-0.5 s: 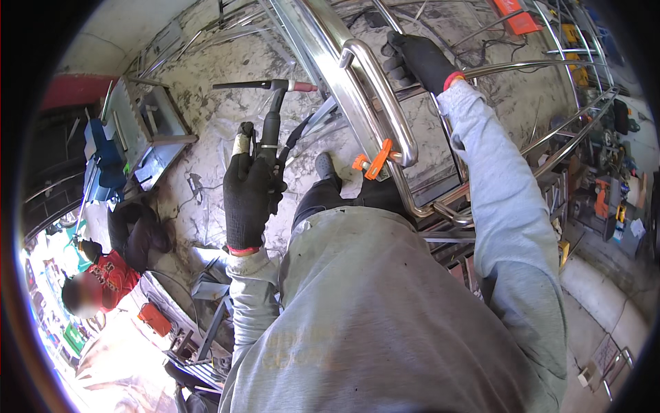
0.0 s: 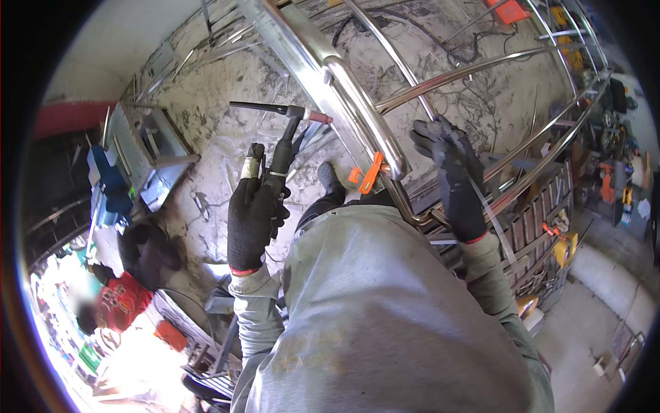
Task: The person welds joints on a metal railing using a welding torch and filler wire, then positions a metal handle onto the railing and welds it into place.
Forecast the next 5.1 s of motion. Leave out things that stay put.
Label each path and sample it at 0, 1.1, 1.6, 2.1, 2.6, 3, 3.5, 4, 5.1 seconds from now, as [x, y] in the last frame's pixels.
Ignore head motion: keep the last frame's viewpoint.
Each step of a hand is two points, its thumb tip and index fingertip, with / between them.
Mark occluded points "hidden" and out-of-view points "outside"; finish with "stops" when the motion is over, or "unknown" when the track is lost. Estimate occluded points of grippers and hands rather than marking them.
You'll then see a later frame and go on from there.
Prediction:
black TIG welding torch: [284, 151] [368, 74] [367, 75] [349, 72] [346, 72] [353, 72] [349, 72] [362, 74] [357, 76]
thin filler wire: [491, 217] [407, 235] [415, 240] [414, 243] [411, 243] [417, 239] [414, 242] [405, 243] [394, 244]
left hand: [269, 187]/[273, 181] [368, 64]/[351, 57] [349, 71]/[367, 62] [343, 64]/[334, 60] [321, 64]/[337, 62] [334, 67]/[342, 58] [343, 63]/[334, 58] [327, 73]/[363, 74] [320, 82]/[351, 81]
right hand: [443, 154]/[427, 129] [375, 177]/[378, 152] [381, 180]/[384, 155] [378, 177]/[383, 156] [372, 175]/[378, 154] [381, 178]/[385, 154] [379, 177]/[380, 156] [365, 175]/[367, 156] [349, 176]/[352, 161]

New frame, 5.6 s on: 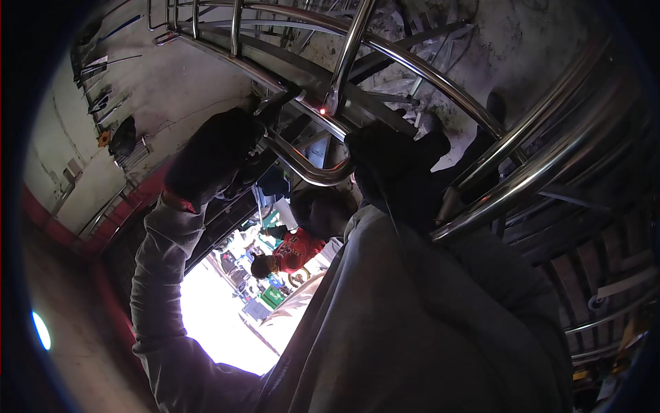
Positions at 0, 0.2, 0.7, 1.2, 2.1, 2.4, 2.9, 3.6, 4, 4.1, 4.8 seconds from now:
left hand: [250, 148]/[257, 118] [252, 158]/[262, 133] [259, 159]/[264, 133] [259, 140]/[265, 119] [257, 151]/[265, 133] [255, 143]/[266, 134] [254, 161]/[265, 136] [253, 159]/[268, 141] [256, 162]/[270, 141] [256, 161]/[269, 140] [273, 166]/[272, 138]

